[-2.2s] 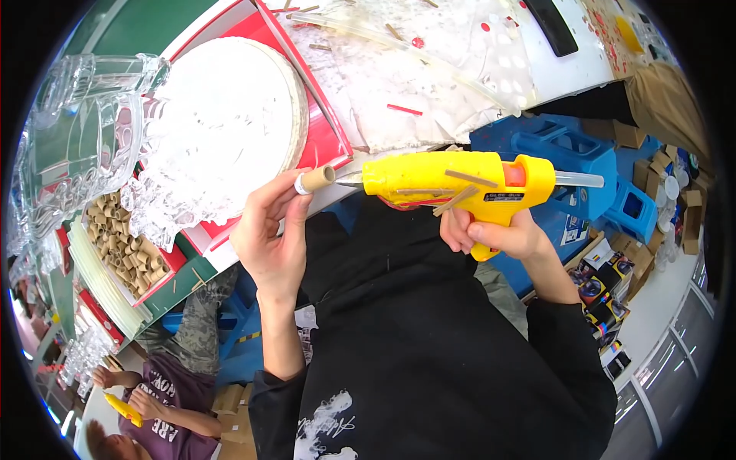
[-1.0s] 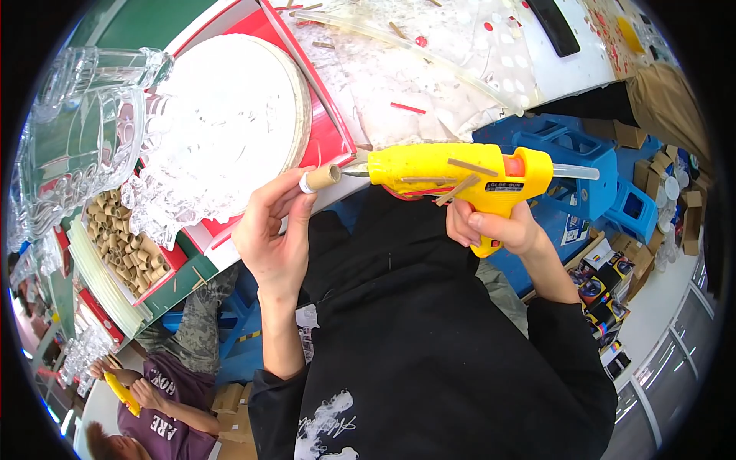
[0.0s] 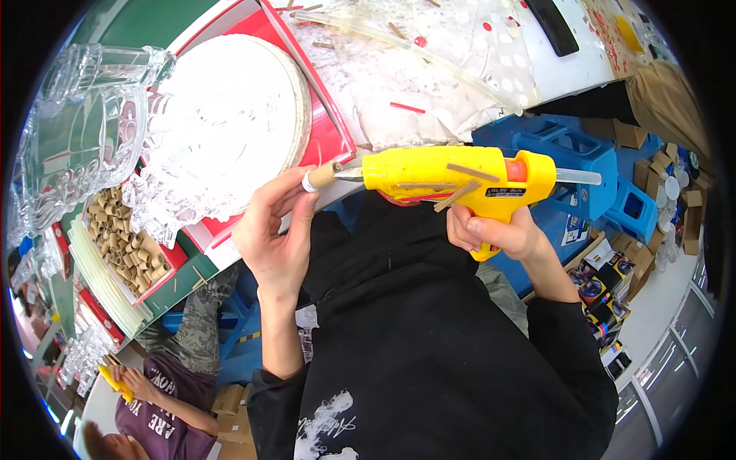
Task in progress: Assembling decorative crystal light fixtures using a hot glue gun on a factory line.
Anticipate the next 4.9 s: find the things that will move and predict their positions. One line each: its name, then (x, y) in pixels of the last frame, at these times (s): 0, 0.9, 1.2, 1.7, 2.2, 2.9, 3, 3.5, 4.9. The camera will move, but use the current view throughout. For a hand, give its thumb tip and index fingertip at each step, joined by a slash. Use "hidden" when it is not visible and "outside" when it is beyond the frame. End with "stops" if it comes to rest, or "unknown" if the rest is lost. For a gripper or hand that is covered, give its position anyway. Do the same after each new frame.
yellow hot glue gun: (465, 178) (460, 195) (482, 177) (486, 167) (459, 129) (436, 44) (440, 43) (450, 35) outside
cardboard tube with white cap: (321, 177) (315, 167) (317, 157) (328, 150) (330, 149) (339, 150) (346, 135) hidden hidden
crystal fixture on white base in red box: (227, 124) (227, 124) (227, 124) (227, 124) (227, 124) (227, 124) (220, 120) (112, 44) hidden
left hand: (310, 193)/(295, 170) (311, 186)/(297, 164) (311, 179)/(299, 157) (319, 158)/(314, 147) (322, 155)/(324, 145) (110, 185)/(27, 233) unknown
right hand: (470, 224)/(462, 218) (457, 241)/(449, 213) (477, 221)/(469, 195) (483, 211)/(473, 186) (454, 180)/(442, 166) (427, 81)/(419, 57) (428, 78)/(421, 59) (432, 65)/(425, 53) outside

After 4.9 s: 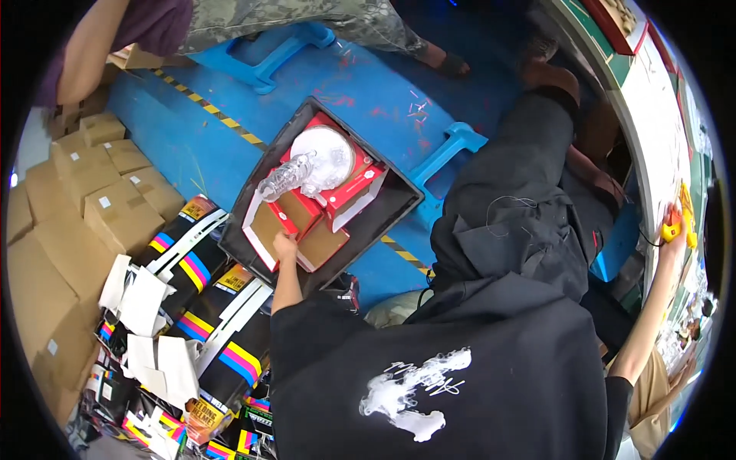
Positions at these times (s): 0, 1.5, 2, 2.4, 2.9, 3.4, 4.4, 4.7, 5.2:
yellow hot glue gun: (684, 219) (688, 258) (676, 173) (672, 175) (686, 223) (683, 220) (671, 218) (665, 226) (652, 222)
shallow red box with brown interior: (293, 230) (668, 156) (643, 170) (646, 170) stops
left hand: (292, 232)/(287, 233) (650, 79)/(660, 91) (648, 88)/(657, 92) (652, 89)/(659, 93) (652, 85)/(660, 89) stops
right hand: (680, 215)/(676, 205) (679, 250)/(683, 243) (669, 185)/(668, 179) (666, 188)/(666, 187) (678, 230)/(675, 232) (677, 227)/(674, 230) (666, 230)/(660, 228) (659, 253)/(657, 236) (647, 241)/(643, 238)

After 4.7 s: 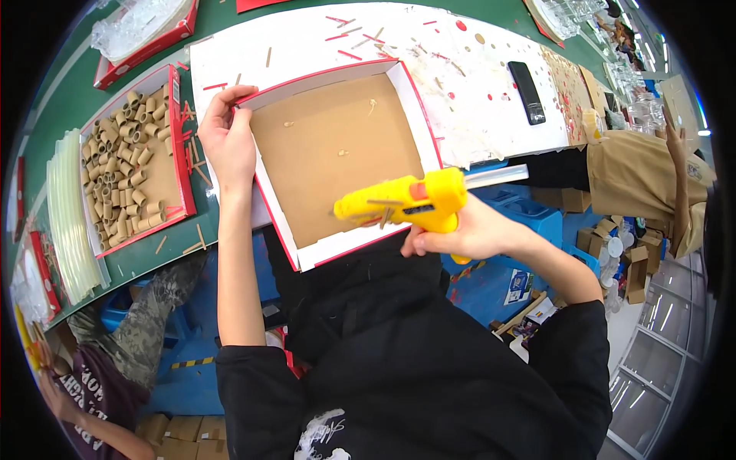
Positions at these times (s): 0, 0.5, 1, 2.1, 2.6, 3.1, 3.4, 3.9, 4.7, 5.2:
yellow hot glue gun: (405, 200) (396, 207) (455, 186) (449, 168) (467, 160) (455, 155) (462, 159) (523, 74) (499, 72) (507, 70)
shallow red box with brown interior: (343, 161) (344, 160) (351, 158) (326, 131) (329, 119) (327, 123) (327, 123) (296, 101) (307, 119) (307, 119)
crystal fixture on white base and red card: outside outside outside outside outside outside outside outside outside (284, 103)
left hand: (244, 106)/(249, 89) (245, 104)/(252, 87) (253, 120)/(244, 104) (296, 232)/(307, 217) (232, 177)/(236, 163) (236, 169)/(239, 158) (250, 173)/(244, 157) (233, 176)/(241, 165) unknown
right hand: (419, 247)/(406, 226) (403, 243)/(405, 232) (458, 225)/(440, 198) (425, 205)/(422, 167) (456, 193)/(449, 172) (455, 190)/(456, 182) (460, 196)/(460, 186) (492, 93)/(483, 82) (474, 100)/(479, 85) (477, 88)/(474, 78)

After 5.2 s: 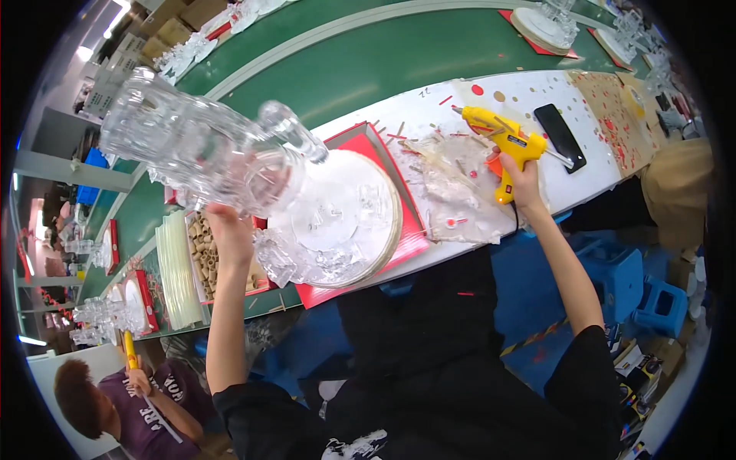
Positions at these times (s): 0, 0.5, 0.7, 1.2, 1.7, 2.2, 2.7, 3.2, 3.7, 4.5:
yellow hot glue gun: (506, 136) (506, 136) (502, 140) (473, 179) stops
shallow red box with brown interior: (374, 144) (374, 144) (374, 144) (336, 217) (374, 198) (370, 199) (360, 195) (354, 200) (349, 223) (363, 287)
crystal fixture on white base and red card: (328, 213) (332, 196) (333, 197) (330, 181) (386, 171) (379, 169) (366, 171) (362, 175) (351, 203) (392, 268)
left hand: (194, 205)/(238, 154) (238, 171)/(255, 185) (234, 186)/(256, 191) (278, 187)/(285, 192) (347, 173)/(332, 167) (305, 171)/(299, 171) (347, 268)/(339, 262) (357, 266)/(352, 253) (300, 289)/(305, 273) (306, 297)/(312, 277)
right hand: (502, 153)/(500, 142) (501, 152)/(500, 139) (499, 148)/(495, 140) (498, 130)/(508, 127) (376, 148)/(365, 141) (396, 119)/(384, 109) (440, 221)/(424, 211) (411, 76)/(396, 36) (398, 182)/(356, 44) (465, 66)/(418, 13)

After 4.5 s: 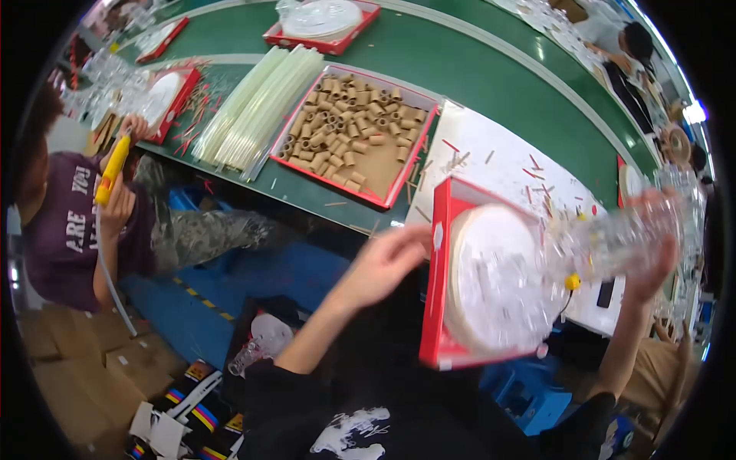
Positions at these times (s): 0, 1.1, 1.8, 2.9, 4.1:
yellow hot glue gun: (573, 279) (616, 259) (580, 325) (557, 330) (587, 250)
shallow red box with brown interior: (471, 276) (493, 216) (482, 210) stops
crystal fixture on white base and red card: (506, 278) (479, 192) (497, 200) stops
small brown cardboard tube: hidden (465, 272) (492, 273) (507, 284) (501, 279)
left hand: (424, 247)/(437, 234) (458, 277)/(472, 264) (492, 276)/(499, 258) (502, 290)/(511, 270) (498, 291)/(502, 275)
right hand: (668, 238)/(659, 187) (605, 277)/(601, 268) (587, 356)/(579, 335) (553, 360)/(552, 334) (592, 260)/(584, 262)

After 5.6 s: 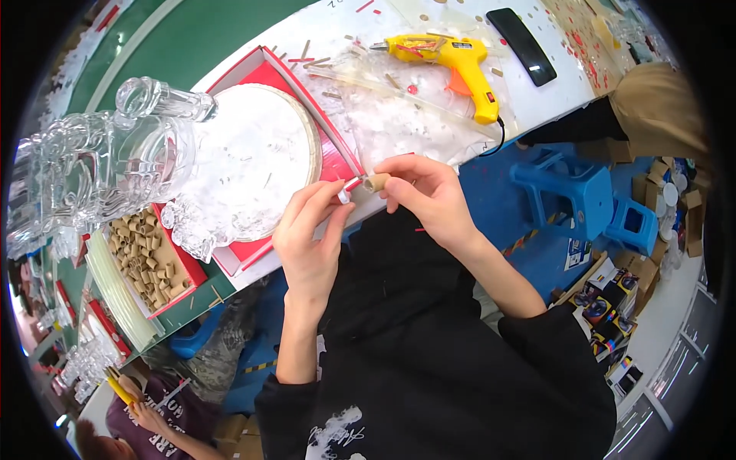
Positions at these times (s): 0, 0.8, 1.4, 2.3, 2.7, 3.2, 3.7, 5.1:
yellow hot glue gun: (449, 58) (449, 58) (438, 53) (448, 136) (447, 190) (442, 187) (439, 181) (454, 206)
small brown cardboard tube: (376, 182) (357, 196) (366, 184) (333, 208) (342, 204) (339, 204) (338, 205) (331, 190)
small white cap with red stem: (346, 193) (344, 201) (333, 208) (316, 217) (326, 210) (324, 210) (323, 209) (318, 199)
left hand: (349, 204)/(341, 183) (346, 211)/(338, 190) (358, 200)/(354, 185) (321, 223)/(312, 206) (323, 217)/(317, 199) (319, 217)/(313, 199) (318, 218)/(312, 200) (324, 205)/(309, 186)
right hand: (391, 181)/(378, 169) (371, 201)/(361, 184) (478, 97)/(479, 78) (491, 197)/(456, 154) (474, 232)/(461, 212) (466, 231)/(457, 215) (462, 225)/(452, 214) (463, 244)/(452, 213)

